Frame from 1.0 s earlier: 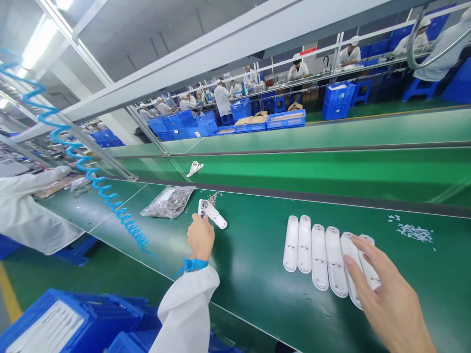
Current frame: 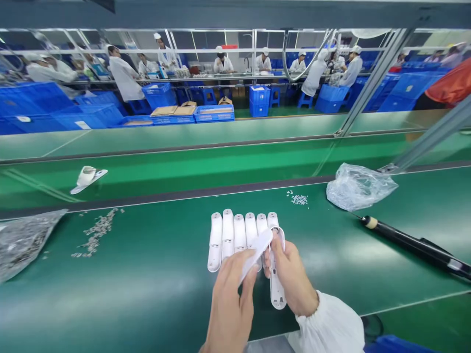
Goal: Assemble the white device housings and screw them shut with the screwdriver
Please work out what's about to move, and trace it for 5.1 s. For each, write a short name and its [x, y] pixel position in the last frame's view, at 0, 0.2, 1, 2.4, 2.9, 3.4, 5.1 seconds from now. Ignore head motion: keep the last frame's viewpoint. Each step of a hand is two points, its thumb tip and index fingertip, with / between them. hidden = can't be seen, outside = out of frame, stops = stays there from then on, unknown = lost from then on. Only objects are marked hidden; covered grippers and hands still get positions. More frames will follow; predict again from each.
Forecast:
white device housing: [266, 260] [271, 270] [264, 258] [270, 274] [265, 273] [263, 267] [204, 241]
white device housing: [88, 178] [88, 178] [88, 178] [88, 178] [88, 178] [88, 178] [196, 164]
left hand: [253, 268]/[255, 253] [252, 260]/[263, 258] [261, 275]/[263, 253] [262, 273]/[283, 271] [270, 264]/[276, 272] [262, 262]/[271, 270] [187, 170]/[183, 168]
right hand: [277, 231]/[269, 258] [279, 234]/[272, 261] [275, 242]/[263, 247] [267, 247]/[274, 239] [276, 241]/[261, 239] [279, 235]/[260, 240] [295, 228]/[293, 215]

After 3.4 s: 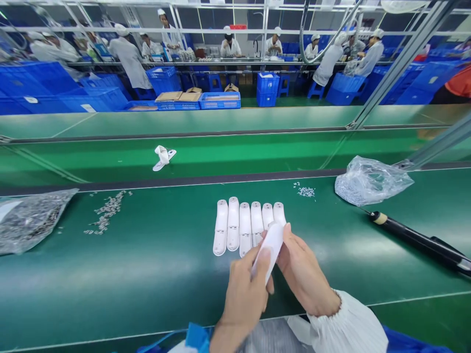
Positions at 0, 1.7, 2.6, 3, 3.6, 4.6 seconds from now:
white device housing: [269, 253] [210, 226] stops
white device housing: [163, 157] [204, 151] [317, 229] [323, 238] stops
left hand: [268, 248]/[276, 257] [194, 155]/[190, 153] [276, 256]/[282, 249] [299, 265]/[288, 249] [280, 248]/[269, 232] [283, 261]/[283, 235]
right hand: [287, 223]/[266, 227] [302, 218]/[300, 206] [314, 218]/[302, 214] [309, 215]/[296, 214] [310, 214]/[294, 225] [302, 228]/[284, 218]

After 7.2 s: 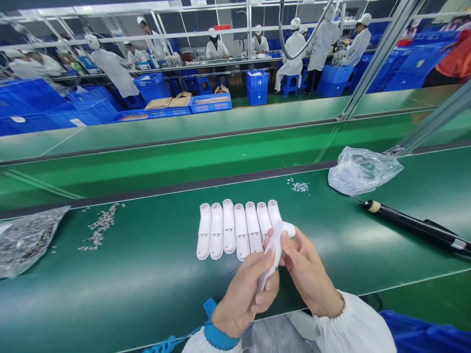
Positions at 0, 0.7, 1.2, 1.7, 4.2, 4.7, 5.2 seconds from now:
white device housing: [204, 231] [204, 231] [204, 231] [204, 231] hidden hidden [277, 273]
white device housing: [272, 255] [184, 224] [194, 234] hidden [196, 227] stops
left hand: [272, 243]/[281, 263] [190, 237]/[189, 225] [186, 244]/[190, 233] [211, 209]/[209, 204] unknown
right hand: [283, 230]/[272, 230] [357, 222]/[360, 216] unknown

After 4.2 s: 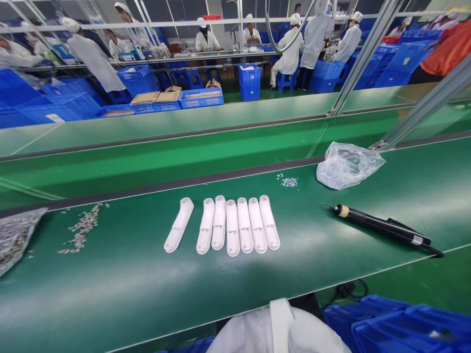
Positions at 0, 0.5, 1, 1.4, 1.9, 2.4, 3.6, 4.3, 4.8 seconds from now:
white device housing: hidden hidden [266, 267] [265, 266] [269, 261] [271, 259] [263, 252] [267, 258] [262, 269]

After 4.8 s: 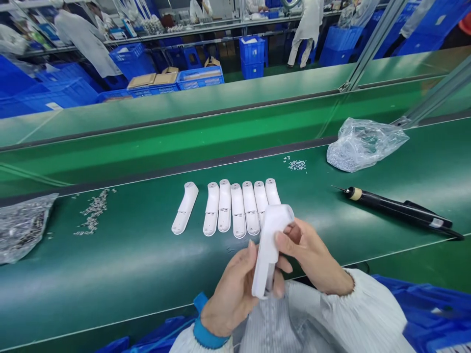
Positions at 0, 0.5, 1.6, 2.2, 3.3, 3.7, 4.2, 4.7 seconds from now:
white device housing: [269, 250] [276, 233] [174, 207] [192, 212] stops
black electric screwdriver: [399, 209] [399, 209] [388, 202] [432, 271] [375, 163] [386, 162] [373, 180] [359, 186]
left hand: [262, 239]/[288, 260] [279, 244]/[273, 227] [177, 210]/[178, 201] [344, 250]/[349, 229] [299, 211]/[299, 202] [285, 196]/[291, 193] [291, 195]/[293, 199] [299, 219]/[291, 186]
right hand: [275, 228]/[264, 226] [298, 205]/[268, 214] [365, 200]/[373, 190] [358, 237]/[349, 225] [367, 152]/[376, 152] [383, 152]/[394, 152] [388, 167]/[401, 164] [366, 177]/[382, 173]

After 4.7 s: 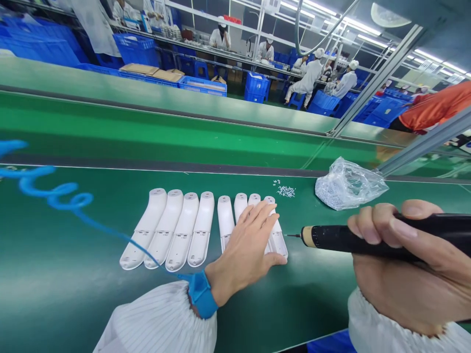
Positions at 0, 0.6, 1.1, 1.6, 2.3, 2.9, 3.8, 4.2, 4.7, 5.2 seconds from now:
black electric screwdriver: [401, 238] [381, 228] [348, 203] [375, 188] [373, 188] [394, 214] [396, 239] [398, 242] [397, 286] [385, 283]
left hand: [286, 260]/[282, 216] [288, 260]/[282, 223] [290, 259]/[285, 223] [283, 257]/[285, 227] [279, 251]/[284, 227] [282, 232]/[286, 222] [283, 234]/[277, 237] [284, 243]/[280, 233] [282, 263]/[287, 235] [284, 261]/[285, 236]
right hand: [389, 224]/[414, 222] [351, 216]/[362, 213] [305, 195]/[319, 198] [356, 180]/[367, 176] [360, 175]/[371, 177] [385, 199]/[398, 197] [389, 225]/[414, 224] [393, 230]/[423, 229] [379, 276]/[413, 272] [354, 267]/[383, 268]

